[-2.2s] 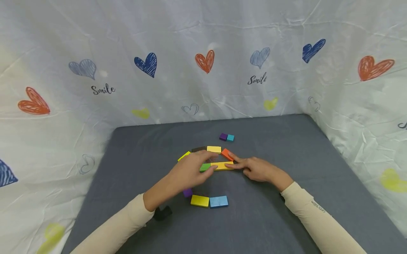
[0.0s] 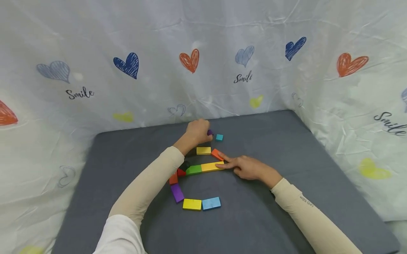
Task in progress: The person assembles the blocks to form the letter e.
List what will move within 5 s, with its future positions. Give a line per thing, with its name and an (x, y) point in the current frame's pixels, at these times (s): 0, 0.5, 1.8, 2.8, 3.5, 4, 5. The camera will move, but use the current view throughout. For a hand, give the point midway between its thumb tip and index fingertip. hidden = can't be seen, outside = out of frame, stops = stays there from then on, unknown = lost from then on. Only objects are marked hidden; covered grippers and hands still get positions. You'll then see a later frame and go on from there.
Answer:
small purple square block: (210, 133) (211, 137) (225, 198) stops
left hand: (207, 135) (211, 139) (226, 198) (228, 196) (216, 154) (223, 137) (220, 132)

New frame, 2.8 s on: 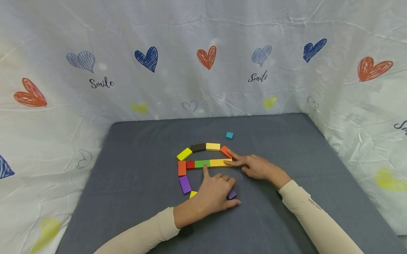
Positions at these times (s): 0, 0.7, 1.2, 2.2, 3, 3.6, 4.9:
small teal square block: (230, 135) (230, 135) (230, 135) (230, 135) (229, 132) (229, 129) (240, 182)
left hand: (235, 193) (227, 150) (234, 135) (232, 130) (230, 135) (228, 132) (241, 184)

